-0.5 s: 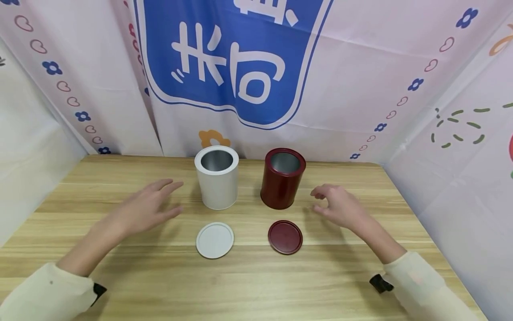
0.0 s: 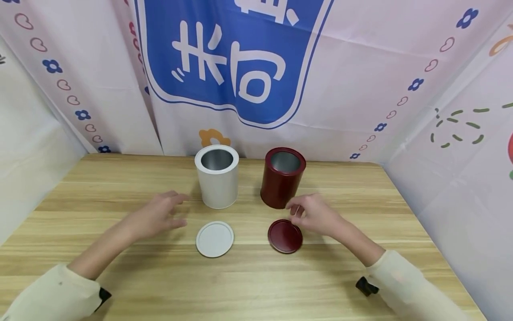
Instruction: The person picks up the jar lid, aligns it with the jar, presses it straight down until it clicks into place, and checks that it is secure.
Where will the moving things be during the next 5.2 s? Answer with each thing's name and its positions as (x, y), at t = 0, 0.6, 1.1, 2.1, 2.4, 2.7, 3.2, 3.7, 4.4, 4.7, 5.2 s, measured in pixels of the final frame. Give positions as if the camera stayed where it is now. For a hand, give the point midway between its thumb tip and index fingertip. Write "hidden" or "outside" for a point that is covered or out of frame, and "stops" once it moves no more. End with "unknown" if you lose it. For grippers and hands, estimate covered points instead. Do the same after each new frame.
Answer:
white round lid: (215, 239) (215, 239) (215, 239) (215, 239) (214, 238) (214, 238) (214, 238) (217, 231) (216, 221) (217, 217) (218, 215)
left hand: (183, 211) (191, 222) (197, 227) (199, 223) (197, 222) (197, 223) (197, 221) (198, 218) (199, 213) (200, 211) (201, 207)
right hand: (281, 214) (251, 227) (234, 227) (226, 226) (225, 227) (224, 227) (225, 226) (226, 220) (224, 213) (224, 210) (226, 206)

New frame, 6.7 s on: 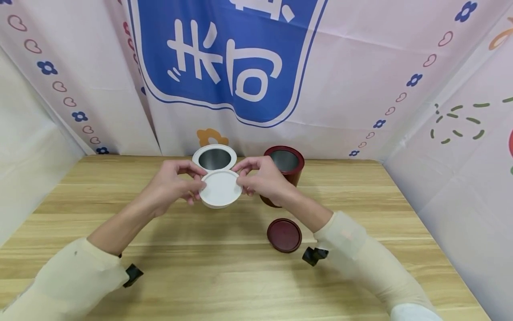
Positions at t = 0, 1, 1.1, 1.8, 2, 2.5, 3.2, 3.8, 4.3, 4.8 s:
white round lid: (220, 187) (214, 168) (214, 166) (215, 160) stops
left hand: (200, 182) (195, 162) (195, 160) (197, 154) (197, 153) (196, 153) (196, 154) (196, 155) (197, 152) (199, 158)
right hand: (229, 178) (222, 159) (222, 159) (221, 152) stops

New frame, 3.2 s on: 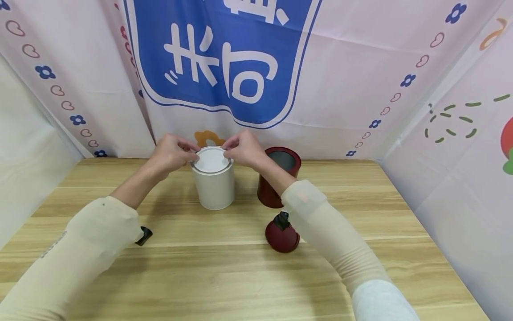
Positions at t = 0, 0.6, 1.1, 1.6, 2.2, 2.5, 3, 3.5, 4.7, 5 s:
left hand: (193, 155) (194, 157) (195, 154) (196, 159) (196, 161) (197, 161) (197, 161) (197, 161) (239, 187) (248, 200)
right hand: (217, 153) (217, 153) (219, 151) (218, 155) (215, 159) (214, 159) (214, 158) (214, 158) (256, 171) (266, 184)

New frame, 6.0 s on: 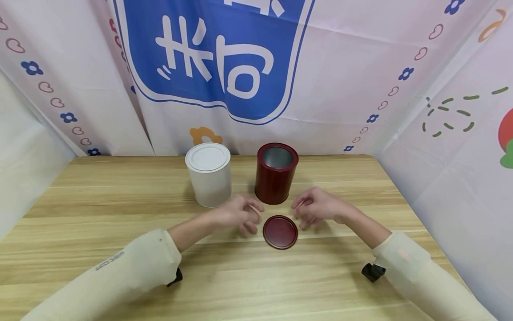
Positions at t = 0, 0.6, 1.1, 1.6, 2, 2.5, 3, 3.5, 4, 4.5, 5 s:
dark red round lid: (280, 232) (280, 232) (279, 232) (279, 232) (279, 226) (279, 218) (280, 213) (281, 208) (281, 203) (281, 196) (281, 182)
left hand: (254, 216) (256, 216) (255, 216) (255, 216) (255, 212) (254, 204) (255, 202) (259, 199) (261, 196) (261, 188) (261, 174)
right hand: (288, 211) (285, 217) (284, 216) (284, 217) (286, 211) (288, 202) (288, 198) (287, 195) (285, 193) (288, 185) (287, 172)

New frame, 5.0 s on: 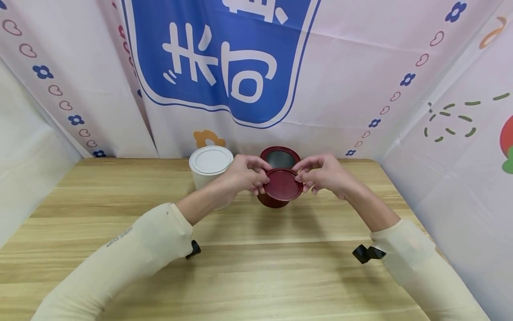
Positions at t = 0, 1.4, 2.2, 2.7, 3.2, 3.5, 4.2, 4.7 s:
dark red round lid: (283, 185) (281, 162) stops
left hand: (264, 176) (263, 154) (263, 150) (262, 152) (262, 152) (262, 153) (262, 152) (267, 159)
right hand: (289, 175) (287, 155) (285, 151) (284, 152) (284, 154) (284, 154) (285, 151) (282, 160)

